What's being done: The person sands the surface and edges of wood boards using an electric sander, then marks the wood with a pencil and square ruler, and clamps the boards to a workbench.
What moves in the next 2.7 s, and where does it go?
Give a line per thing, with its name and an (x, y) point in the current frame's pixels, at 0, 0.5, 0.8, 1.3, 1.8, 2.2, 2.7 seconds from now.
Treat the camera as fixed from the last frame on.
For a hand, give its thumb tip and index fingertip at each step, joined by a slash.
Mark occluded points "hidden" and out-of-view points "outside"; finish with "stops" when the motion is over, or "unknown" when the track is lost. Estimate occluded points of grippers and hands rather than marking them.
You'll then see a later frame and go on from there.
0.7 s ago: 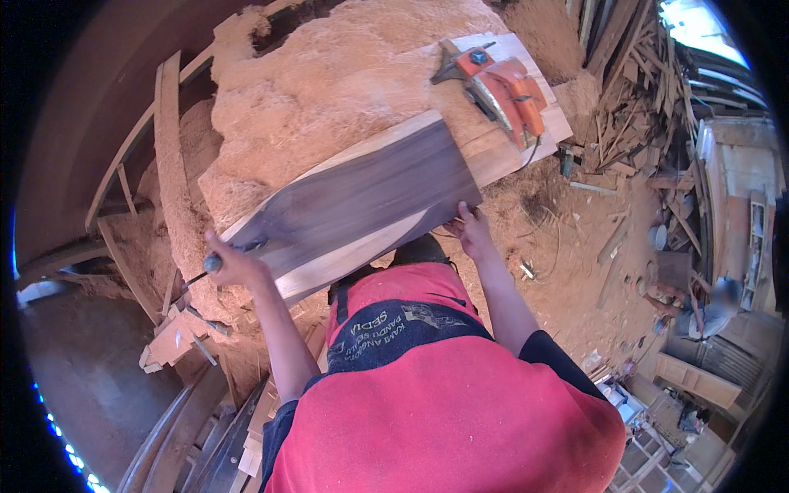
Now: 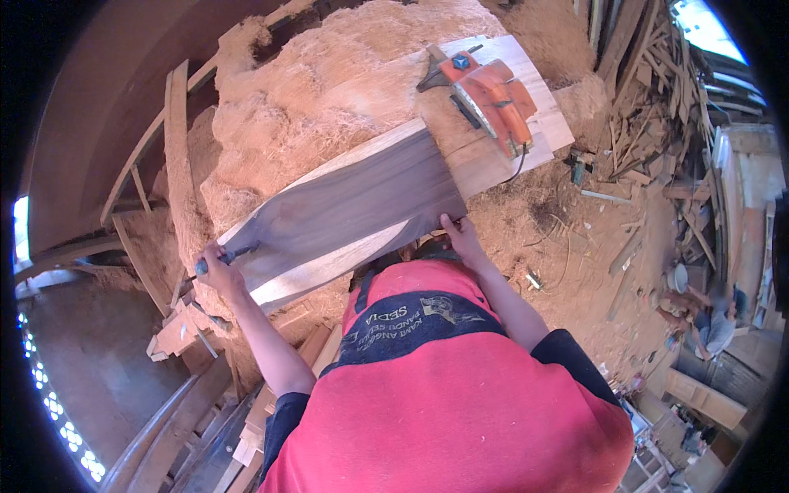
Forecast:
orange electric planer: (491, 99) (491, 99) (491, 99) (489, 101) (532, 131) (498, 231) (488, 212)
metal clamp with blue handle: (206, 264) (209, 262) (205, 268) (223, 266) stops
left hand: (206, 243)/(212, 252) (213, 232)/(218, 242) (224, 237)/(223, 248) (365, 280)/(355, 285) (535, 178)/(519, 158) (529, 245)/(519, 218) (476, 252)/(450, 264)
right hand: (443, 215)/(442, 215) (515, 210)/(516, 209) (532, 126)/(545, 117) (496, 109)/(495, 96) (554, 98)/(535, 117) (522, 215)/(517, 222) (525, 208)/(510, 199)

